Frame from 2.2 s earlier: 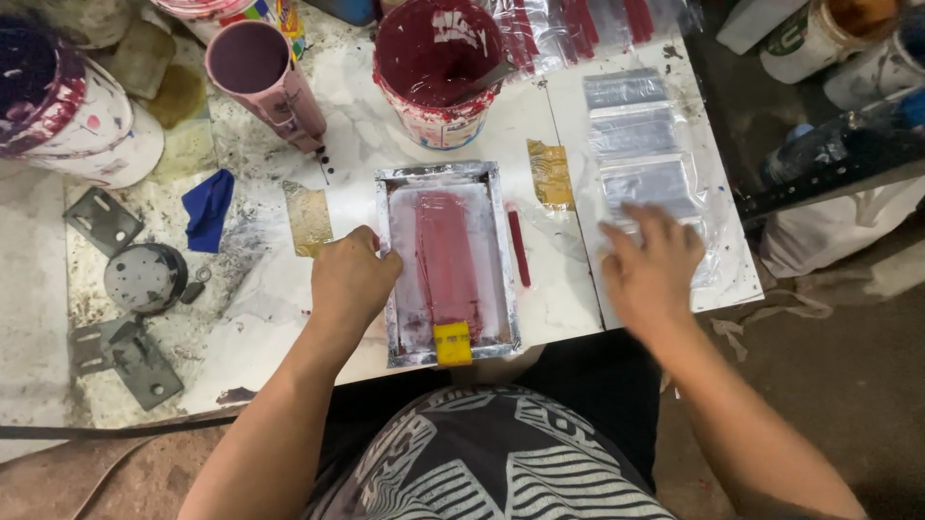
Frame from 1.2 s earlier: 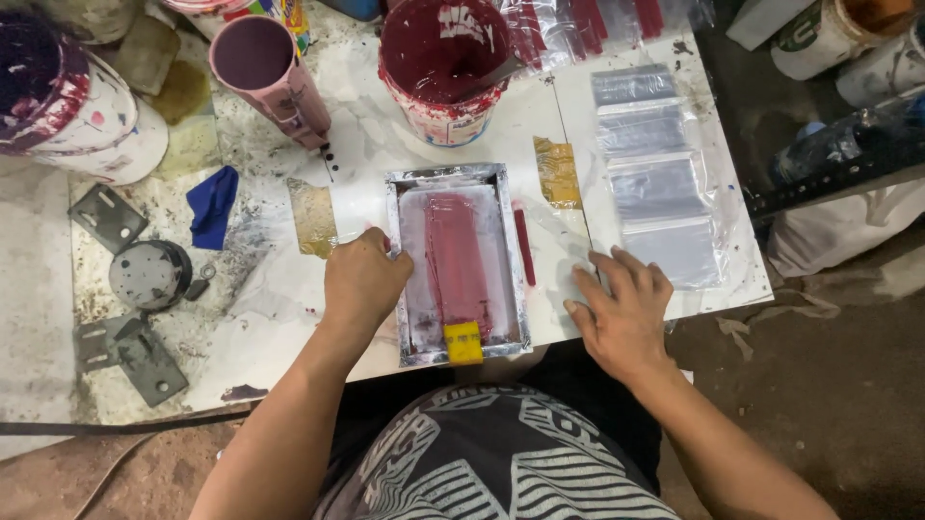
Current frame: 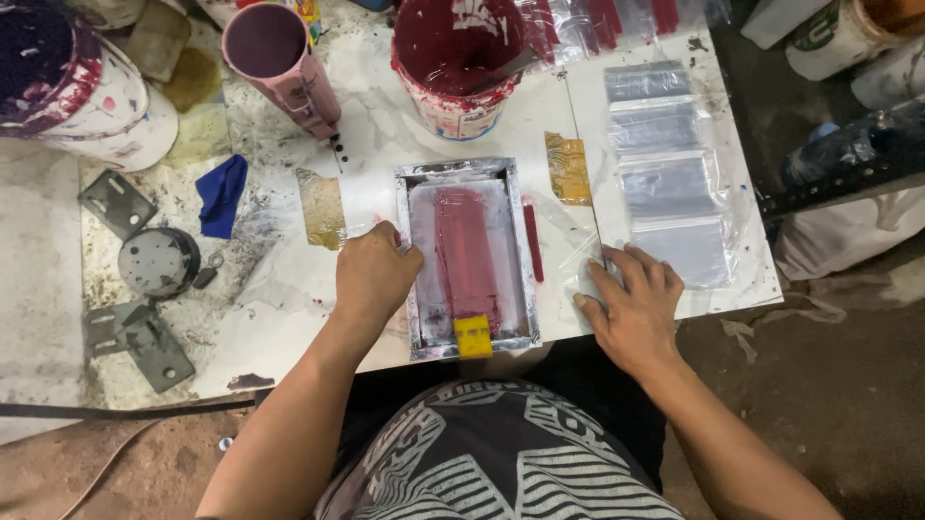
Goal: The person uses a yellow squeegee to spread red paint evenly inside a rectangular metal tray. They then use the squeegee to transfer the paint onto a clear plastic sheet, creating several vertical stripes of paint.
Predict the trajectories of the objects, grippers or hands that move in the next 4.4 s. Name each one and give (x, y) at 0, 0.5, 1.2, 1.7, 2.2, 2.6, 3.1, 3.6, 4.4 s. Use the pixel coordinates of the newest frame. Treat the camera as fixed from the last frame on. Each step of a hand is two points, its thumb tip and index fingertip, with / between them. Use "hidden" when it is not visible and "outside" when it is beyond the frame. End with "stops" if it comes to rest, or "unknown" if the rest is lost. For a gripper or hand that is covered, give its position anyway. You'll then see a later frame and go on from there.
yellow squeegee: (473, 337) (473, 337) (473, 337) (473, 337) (473, 337) (460, 325) (480, 264) (463, 201) (465, 299)
left hand: (410, 253)/(395, 255) (408, 252)/(394, 252) (408, 253)/(394, 254) (415, 250)/(398, 248) (434, 313)/(417, 256) (432, 325)/(412, 257) (425, 337)/(409, 260) (411, 325)/(406, 257) (413, 327)/(406, 255)
right hand: (577, 295)/(589, 266) (577, 294)/(587, 268) (578, 295)/(589, 269) (531, 337)/(533, 307) (464, 369)/(463, 336) (476, 338)/(471, 324) (490, 263)/(492, 246) (475, 208)/(477, 199) (484, 315)/(485, 304)

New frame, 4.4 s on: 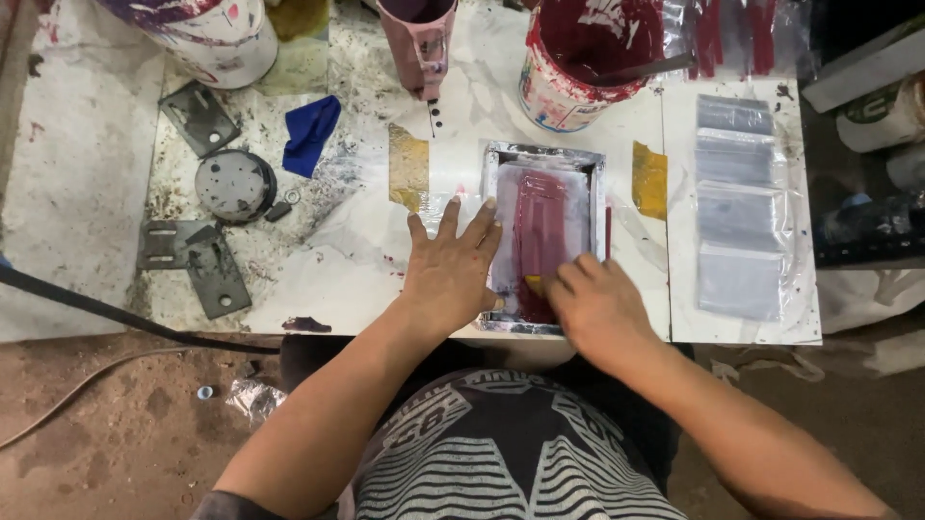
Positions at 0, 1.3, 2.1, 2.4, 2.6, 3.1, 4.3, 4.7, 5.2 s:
yellow squeegee: (536, 285) (549, 221) (538, 308) (548, 240) (546, 182) (537, 279) (538, 204) (538, 305) (538, 313)
right hand: (555, 303)/(556, 293) (566, 225)/(568, 218) (554, 325)/(547, 318) (564, 249)/(565, 238) (563, 187)/(564, 179) (554, 299)/(557, 299) (546, 212)/(543, 211) (549, 323)/(546, 316) (543, 336)/(539, 319)

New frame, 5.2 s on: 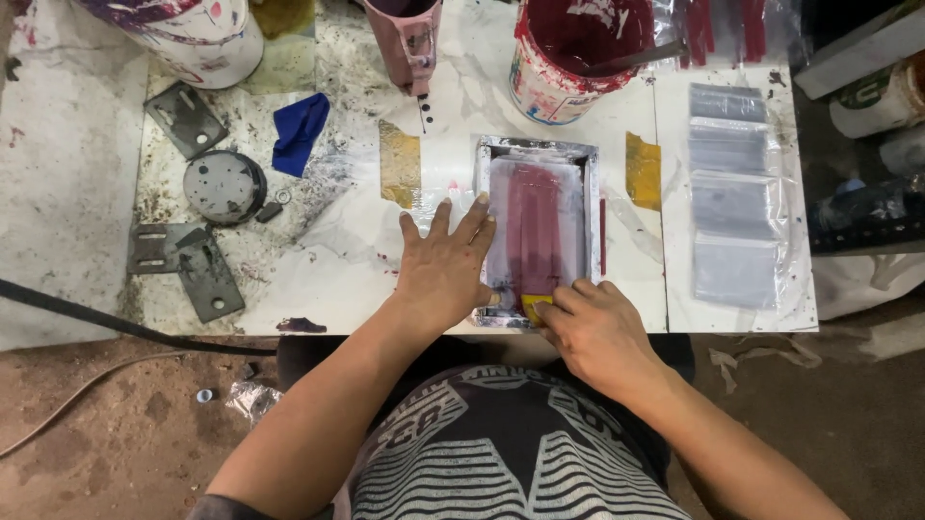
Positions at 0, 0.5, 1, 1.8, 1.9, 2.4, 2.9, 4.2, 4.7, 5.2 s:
yellow squeegee: (535, 306) (541, 271) (534, 187) (535, 314) (538, 313) (564, 312) stops
left hand: (491, 297)/(489, 226) (490, 296)/(488, 224) (490, 297)/(488, 225) (490, 297)/(490, 224) (488, 295)/(490, 224) (499, 272)/(489, 227) (491, 251)/(486, 228) (491, 239)/(480, 210) (492, 235)/(470, 235) (482, 234)/(468, 239)
right hand: (540, 329)/(536, 313) (555, 276)/(552, 269) (540, 201)/(543, 194) (537, 333)/(534, 318) (538, 334)/(536, 316) (628, 291)/(636, 270) (645, 274)/(645, 256) (649, 273)/(647, 254) (649, 278)/(644, 259) (656, 278)/(646, 260)

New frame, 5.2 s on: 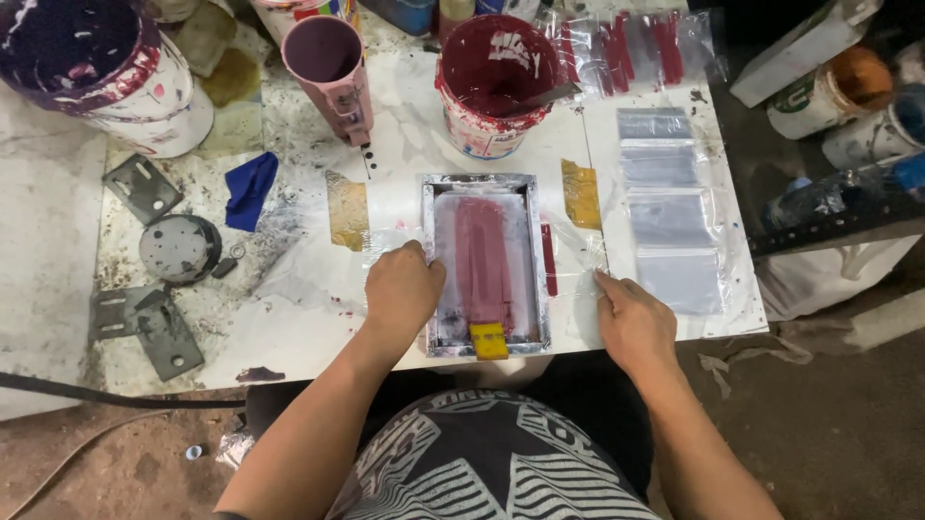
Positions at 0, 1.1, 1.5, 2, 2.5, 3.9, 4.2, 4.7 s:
rectangular metal screen tray: (484, 264) (485, 259) (464, 256) (398, 261) (402, 263) (413, 266) stops
left hand: (433, 270)/(421, 275) (428, 270)/(416, 275) (410, 265)/(397, 270) (342, 269)/(329, 272) (343, 269)/(334, 271) (356, 269)/(344, 268) stops

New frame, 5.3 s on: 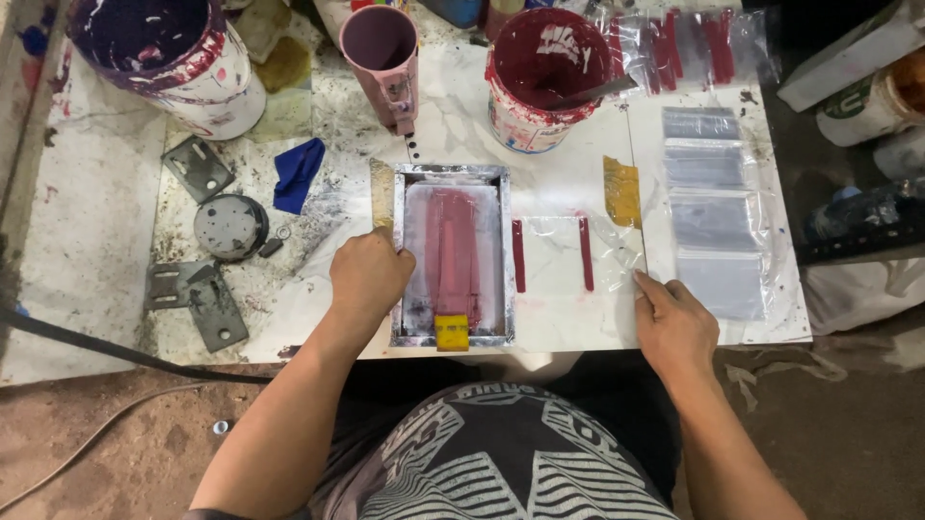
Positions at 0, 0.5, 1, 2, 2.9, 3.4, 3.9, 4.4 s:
yellow squeegee: (452, 332) (452, 332) (452, 332) (435, 333) (444, 203) (435, 239) (433, 287) (433, 289)
left hand: (399, 256)/(386, 251) (401, 255)/(388, 253) (402, 256)/(389, 254) (399, 284)/(394, 241) (402, 300)/(400, 257) (387, 292)/(401, 259) (383, 298)/(398, 259) (385, 301)/(398, 258)
right hand: (643, 293)/(635, 278) (643, 292)/(635, 277) (643, 293)/(635, 278) (450, 353)/(450, 324) (473, 203)/(478, 192) (470, 250)/(477, 251) (478, 292)/(477, 282) (469, 283)/(473, 278)

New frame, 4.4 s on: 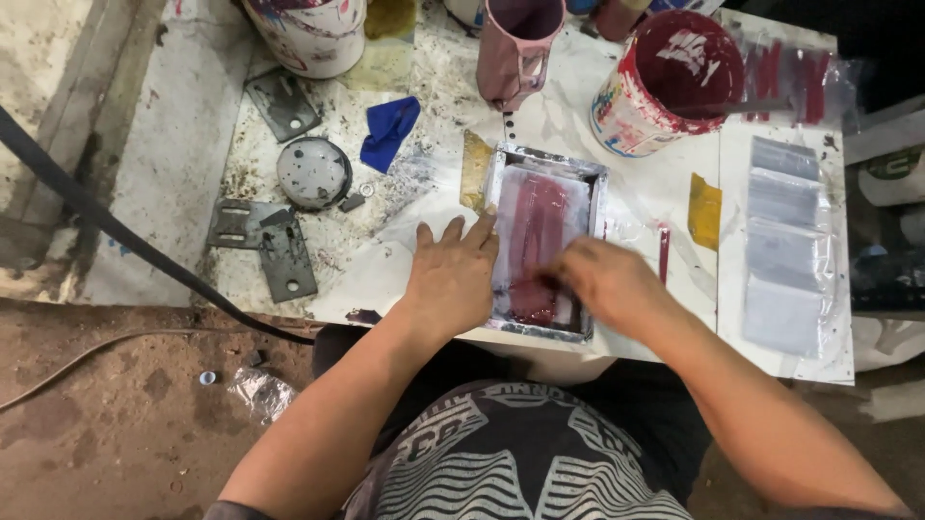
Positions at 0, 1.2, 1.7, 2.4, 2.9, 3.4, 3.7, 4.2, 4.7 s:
yellow squeegee: (546, 277) (541, 281) (539, 180) (519, 308) (546, 188) (526, 285) (521, 307) (533, 277) (538, 175)
right hand: (557, 276)/(558, 271) (551, 281)/(550, 276) (548, 187)/(552, 179) (543, 334)/(543, 330) (554, 195)/(558, 183) (544, 306)/(542, 311) (532, 323)/(537, 325) (548, 289)/(549, 281) (538, 179)/(542, 170)

